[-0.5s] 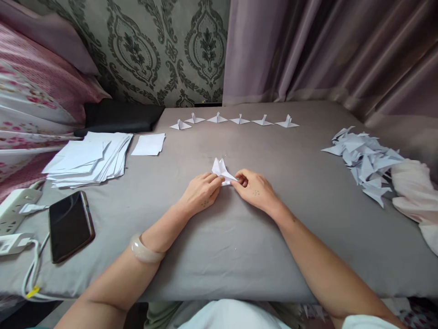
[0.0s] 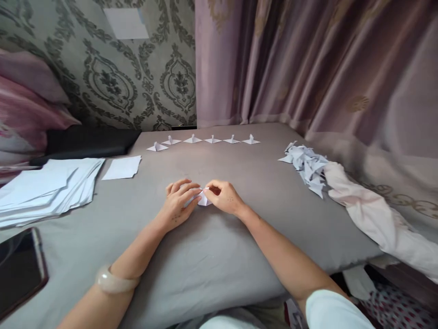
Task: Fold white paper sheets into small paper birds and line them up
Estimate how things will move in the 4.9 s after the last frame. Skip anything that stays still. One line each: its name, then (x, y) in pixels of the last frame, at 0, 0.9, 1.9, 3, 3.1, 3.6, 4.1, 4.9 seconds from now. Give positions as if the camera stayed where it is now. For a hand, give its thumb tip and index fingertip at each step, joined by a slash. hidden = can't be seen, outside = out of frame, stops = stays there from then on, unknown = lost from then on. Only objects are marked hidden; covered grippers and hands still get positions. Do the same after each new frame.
white folded paper bird: (204, 197) (191, 189) (195, 185) (196, 200) (197, 200) (197, 190) (200, 197) (201, 191)
left hand: (198, 197)/(202, 192) (183, 185)/(188, 187) (190, 190)/(192, 187) (196, 194)/(196, 188) (199, 197)/(200, 194) (197, 194)/(191, 193) (200, 195)/(200, 198) (197, 193)/(198, 193)
right hand: (206, 191)/(205, 194) (196, 195)/(202, 186) (202, 188)/(200, 184) (197, 195)/(196, 194) (197, 194)/(199, 190) (196, 192)/(194, 192) (199, 188)/(197, 190) (205, 190)/(201, 192)

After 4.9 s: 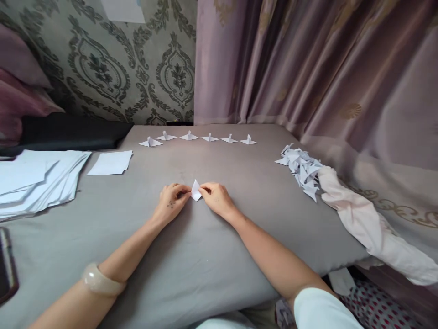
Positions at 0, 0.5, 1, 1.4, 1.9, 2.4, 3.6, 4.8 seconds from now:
left hand: (191, 193)/(192, 193) (190, 194)/(193, 191) (190, 196)/(191, 193) (191, 194)/(191, 194) (192, 189)/(191, 184) (187, 190)/(194, 189) (191, 193)/(190, 196) (191, 197)/(197, 200)
right hand: (200, 190)/(196, 193) (201, 194)/(198, 190) (199, 196)/(199, 196) (199, 196)/(199, 183) (197, 191)/(200, 183) (204, 188)/(198, 190) (200, 192)/(203, 197) (205, 199)/(197, 197)

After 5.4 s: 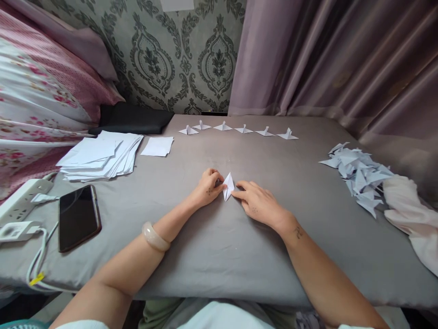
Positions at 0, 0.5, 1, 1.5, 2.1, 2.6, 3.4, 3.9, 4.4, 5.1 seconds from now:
white folded paper bird: (229, 186) (225, 171) (230, 172) (233, 177) (230, 179) (230, 181) (229, 182) (228, 184) (234, 194) (230, 186)
left hand: (225, 185)/(224, 182) (225, 174)/(220, 175) (231, 180)/(225, 180) (227, 180)/(226, 175) (228, 180)/(226, 174) (230, 182)/(229, 181) (230, 181)/(227, 178) (231, 182)/(229, 182) (238, 191)/(234, 194) (230, 181)/(228, 188)
right hand: (244, 198)/(231, 199) (241, 176)/(239, 176) (234, 178)/(234, 179) (238, 178)/(234, 178) (233, 180)/(231, 181) (232, 184)/(231, 182) (231, 184)/(228, 182) (229, 185)/(230, 182) (233, 180)/(233, 189) (233, 181)/(229, 183)

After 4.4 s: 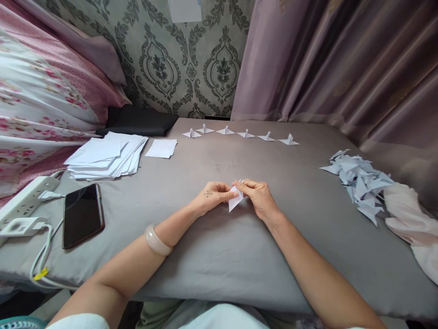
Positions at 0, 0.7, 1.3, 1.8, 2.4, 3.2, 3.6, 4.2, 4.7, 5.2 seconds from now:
white folded paper bird: (235, 196) (232, 189) (229, 186) (229, 187) (228, 186) (228, 186) (228, 187) (229, 187) (229, 187) (234, 186)
left hand: (240, 194)/(235, 197) (232, 184)/(230, 191) (225, 184)/(226, 182) (222, 192)/(228, 189) (222, 187)/(226, 188) (224, 184)/(223, 186) (224, 184)/(224, 184) (221, 194)/(225, 194) (224, 184)/(222, 183) (231, 186)/(229, 186)
right hand: (235, 183)/(235, 192) (235, 184)/(231, 186) (233, 185)/(232, 183) (238, 192)/(230, 188) (234, 190)/(230, 188) (233, 184)/(233, 187) (233, 184)/(233, 184) (238, 193)/(230, 188) (241, 190)/(232, 188) (233, 187)/(234, 177)

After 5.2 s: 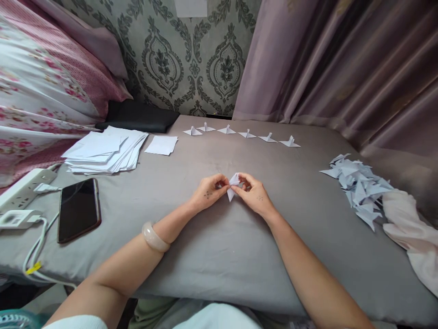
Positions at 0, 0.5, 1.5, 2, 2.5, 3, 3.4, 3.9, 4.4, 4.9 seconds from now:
left hand: (230, 186)/(229, 186) (233, 184)/(233, 179) (224, 189)/(226, 191) (225, 186)/(225, 190) (225, 186)/(222, 189) (225, 186)/(223, 189) (224, 186)/(222, 189) (224, 187)/(222, 187) (226, 195)/(226, 195) (222, 198)/(224, 200)
right hand: (232, 186)/(234, 177) (236, 182)/(236, 179) (235, 191)/(230, 191) (234, 187)/(232, 190) (233, 186)/(235, 190) (233, 186)/(234, 190) (233, 186)/(235, 191) (232, 186)/(235, 190) (233, 190)/(226, 189) (237, 194)/(229, 192)

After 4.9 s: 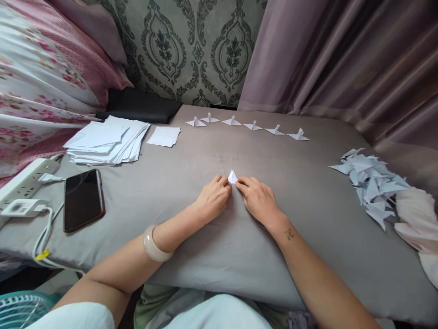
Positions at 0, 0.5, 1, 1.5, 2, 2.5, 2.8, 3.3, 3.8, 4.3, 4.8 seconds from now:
left hand: (226, 192)/(228, 194) (220, 181)/(226, 178) (229, 185)/(233, 181) (232, 180)/(233, 181) (233, 181)/(234, 179) (232, 180)/(233, 181) (232, 178)/(232, 184) (233, 179)/(235, 182) stops
right hand: (242, 189)/(233, 187) (242, 183)/(240, 177) (240, 189)/(235, 189) (239, 183)/(235, 183) (243, 183)/(239, 180) (242, 184)/(236, 181) (235, 176)/(234, 182) (235, 180)/(236, 183) (234, 179)/(239, 180) stops

